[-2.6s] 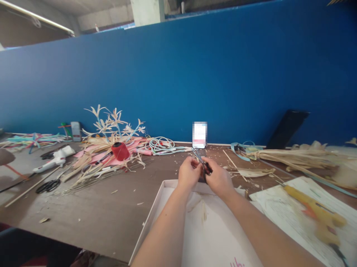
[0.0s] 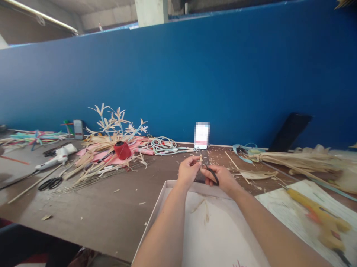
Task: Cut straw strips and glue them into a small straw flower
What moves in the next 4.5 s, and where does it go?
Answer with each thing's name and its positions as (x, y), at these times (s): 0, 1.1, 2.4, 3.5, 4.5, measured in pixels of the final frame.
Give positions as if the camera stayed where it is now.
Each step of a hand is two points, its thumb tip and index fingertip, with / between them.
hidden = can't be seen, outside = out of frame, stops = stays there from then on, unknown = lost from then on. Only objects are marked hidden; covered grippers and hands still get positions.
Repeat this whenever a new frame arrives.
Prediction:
black scissors: (209, 172) (209, 167) (203, 164) (210, 172) (210, 172)
thin wooden stick: (237, 167) (237, 167) (237, 167) (236, 164) (243, 153)
short straw strip: (201, 158) (205, 161) (191, 153) (195, 157) (196, 158)
right hand: (202, 171)/(200, 172) (207, 175)/(207, 167) (206, 171)/(202, 157) (242, 170)/(240, 167) (242, 158)/(240, 157)

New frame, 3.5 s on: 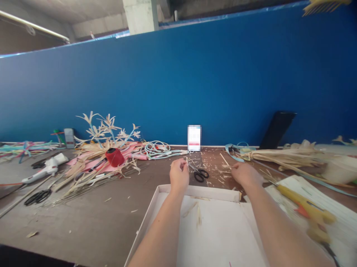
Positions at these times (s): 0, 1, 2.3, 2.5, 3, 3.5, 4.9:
thin wooden stick: (228, 164) (232, 153) (205, 160) (205, 159) (205, 149) (189, 156) (193, 165)
short straw strip: (186, 159) (188, 160) (196, 161) (196, 165) (199, 167) (195, 158) (196, 160)
left hand: (186, 164)/(187, 162) (188, 164)/(189, 164) (196, 166)/(193, 160) (200, 168)/(198, 163) (200, 169)/(202, 171) (193, 164)/(195, 166) (193, 168)/(195, 170)
right hand: (234, 169)/(232, 167) (232, 158)/(231, 157) (203, 166)/(199, 162) (201, 163)/(200, 166) (204, 161)/(202, 164) (200, 164)/(196, 162) (197, 171)/(194, 162)

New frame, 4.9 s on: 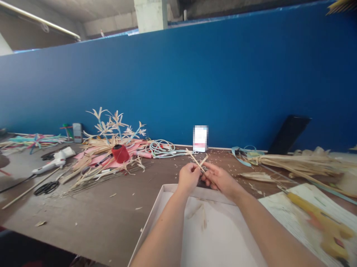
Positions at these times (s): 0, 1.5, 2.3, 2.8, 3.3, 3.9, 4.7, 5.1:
thin wooden stick: (200, 165) (198, 164) (213, 154) (199, 164) (215, 158) stops
short straw strip: (202, 161) (202, 162) (197, 160) (199, 166) (209, 176) (210, 205) stops
short straw strip: (195, 211) (195, 211) (195, 211) (195, 211) (195, 211) (195, 211) (196, 207) (194, 178)
left hand: (199, 169)/(200, 171) (199, 168)/(200, 171) (194, 167)/(197, 168) (198, 168)/(198, 172) (197, 178)/(198, 183) (186, 211)/(188, 213) (187, 211)/(190, 212) (193, 189)/(192, 187)
right hand: (204, 172)/(199, 163) (205, 171)/(199, 163) (215, 162)/(215, 152) (205, 169)/(200, 163) (218, 164)/(216, 156) (215, 166)/(211, 160) stops

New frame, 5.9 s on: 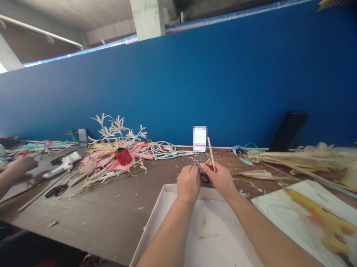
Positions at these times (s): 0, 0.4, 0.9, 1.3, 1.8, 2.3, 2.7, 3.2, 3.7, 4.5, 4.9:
thin wooden stick: (212, 154) (218, 151) (208, 161) (196, 165) (211, 159) (193, 164) (207, 160) (198, 162) (210, 161) stops
short straw strip: (205, 164) (207, 165) (201, 162) (200, 159) (199, 162) (196, 169) (198, 163) (198, 167) (193, 196) stops
short straw strip: (204, 217) (204, 217) (204, 217) (204, 217) (204, 217) (204, 217) (204, 217) (204, 217) (204, 217) (204, 217) (208, 182)
left hand: (198, 170)/(201, 169) (200, 171)/(200, 166) (199, 169)/(201, 171) (197, 169)/(200, 170) (195, 171)/(199, 172) (197, 170)/(199, 173) (196, 171)/(198, 172) (196, 172)/(198, 175) (184, 194)/(181, 198) (204, 197)/(206, 200) (204, 183)/(205, 185)
right hand: (203, 166)/(203, 167) (209, 163)/(209, 168) (209, 162)/(203, 163) (201, 171)/(196, 165) (213, 163)/(210, 157) (201, 171)/(196, 166) (209, 165)/(206, 157) (205, 168)/(201, 163) (213, 165)/(211, 160) (211, 167)/(207, 165) (212, 165)/(208, 163)

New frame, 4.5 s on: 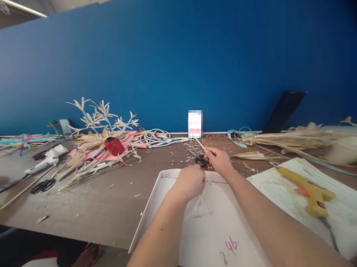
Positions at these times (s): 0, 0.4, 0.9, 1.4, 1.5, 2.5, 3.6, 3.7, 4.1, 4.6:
thin wooden stick: (202, 146) (205, 146) (206, 139) (214, 134) (205, 140) (194, 146) (206, 140) (195, 145) (188, 149) (186, 151)
short straw strip: (200, 198) (204, 166) (196, 156) (201, 155) (196, 150) (194, 152) (192, 148) (191, 148) (192, 152) (192, 147)
left hand: (200, 180)/(202, 183) (200, 167)/(201, 169) (196, 157)/(195, 158) (198, 159)/(200, 161) (193, 156)/(195, 158) (191, 158)/(194, 159) (190, 156)/(192, 157) (190, 155)/(192, 157) (190, 157)/(193, 160) (189, 155)/(192, 156)
right hand: (206, 151)/(203, 149) (207, 148)/(204, 147) (200, 150)/(202, 157) (206, 145)/(205, 152) (205, 145)/(200, 150) (206, 153)/(197, 146) (209, 145)/(209, 136) (202, 150)/(200, 142) (198, 154)/(193, 150) (195, 156)/(191, 150)

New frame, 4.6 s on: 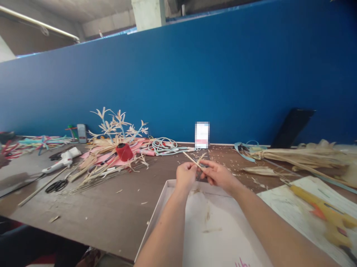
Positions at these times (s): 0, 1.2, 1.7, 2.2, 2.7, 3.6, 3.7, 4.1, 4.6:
thin wooden stick: (195, 162) (217, 150) (216, 154) (216, 155) (215, 154) (197, 157) (197, 156) (194, 161) (215, 149)
short straw strip: (200, 158) (200, 190) hidden hidden hidden (197, 192) stops
short straw strip: (208, 217) (208, 217) (208, 217) (209, 215) (210, 201) (203, 160) (203, 160) (200, 167) (200, 160)
left hand: (197, 166)/(200, 166) (200, 190)/(198, 190) (210, 216)/(206, 211) (207, 213)/(205, 209) (204, 202)/(206, 202) (202, 171)/(204, 169) (202, 171)/(204, 170) (200, 170)/(201, 172) (197, 169)/(200, 170)
right hand: (203, 168)/(199, 161) (222, 158)/(219, 153) (220, 159)/(216, 157) (220, 160)/(216, 157) (219, 159)/(216, 157) (206, 165)/(201, 162) (206, 165)/(201, 162) (203, 169)/(197, 164) (218, 157)/(216, 150)

